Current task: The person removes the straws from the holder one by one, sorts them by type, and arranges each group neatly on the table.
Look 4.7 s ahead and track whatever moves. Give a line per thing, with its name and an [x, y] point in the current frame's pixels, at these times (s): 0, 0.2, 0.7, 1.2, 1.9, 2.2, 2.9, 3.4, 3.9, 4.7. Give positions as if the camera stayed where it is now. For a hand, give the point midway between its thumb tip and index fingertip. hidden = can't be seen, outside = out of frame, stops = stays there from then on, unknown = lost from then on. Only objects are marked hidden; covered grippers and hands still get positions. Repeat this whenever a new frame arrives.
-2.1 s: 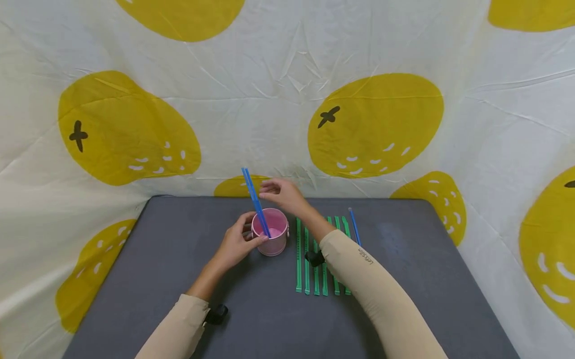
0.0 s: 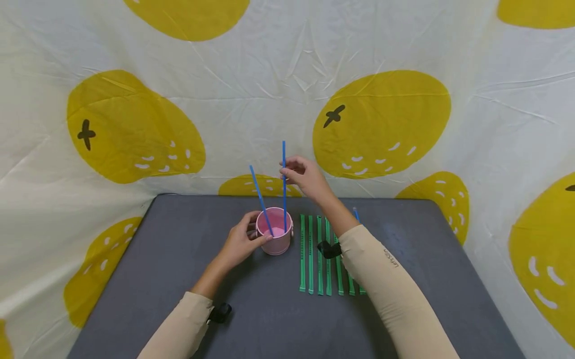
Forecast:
blue wrapped straw: [285, 186] [292, 177] [322, 161] [351, 175] [377, 215] [382, 228] [380, 249] [377, 255] stops
right hand: [286, 167] [295, 155] [328, 142] [354, 158] [382, 187] [386, 202] [381, 226] [378, 231] stops

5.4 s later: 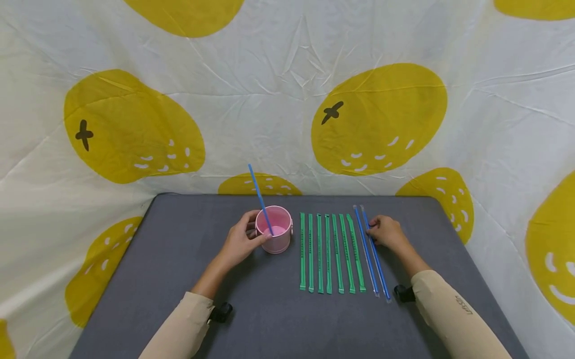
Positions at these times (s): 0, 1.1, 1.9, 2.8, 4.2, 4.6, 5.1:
blue wrapped straw: [261, 199] [261, 199] [261, 199] [261, 201] [273, 191] [287, 176] [312, 159]
right hand: [375, 230] [369, 216] [312, 194] [268, 195] [276, 184] [292, 169] [318, 152]

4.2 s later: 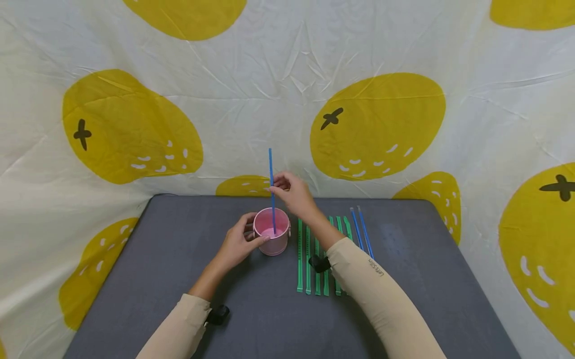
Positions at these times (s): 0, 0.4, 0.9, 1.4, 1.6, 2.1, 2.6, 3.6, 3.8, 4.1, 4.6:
blue wrapped straw: [272, 191] [286, 177] [311, 160] [348, 162] [360, 171] [385, 190] [386, 222] [381, 250] [381, 253] stops
right hand: [275, 185] [291, 170] [318, 154] [353, 156] [365, 165] [390, 183] [391, 205] [385, 237] [385, 239] stops

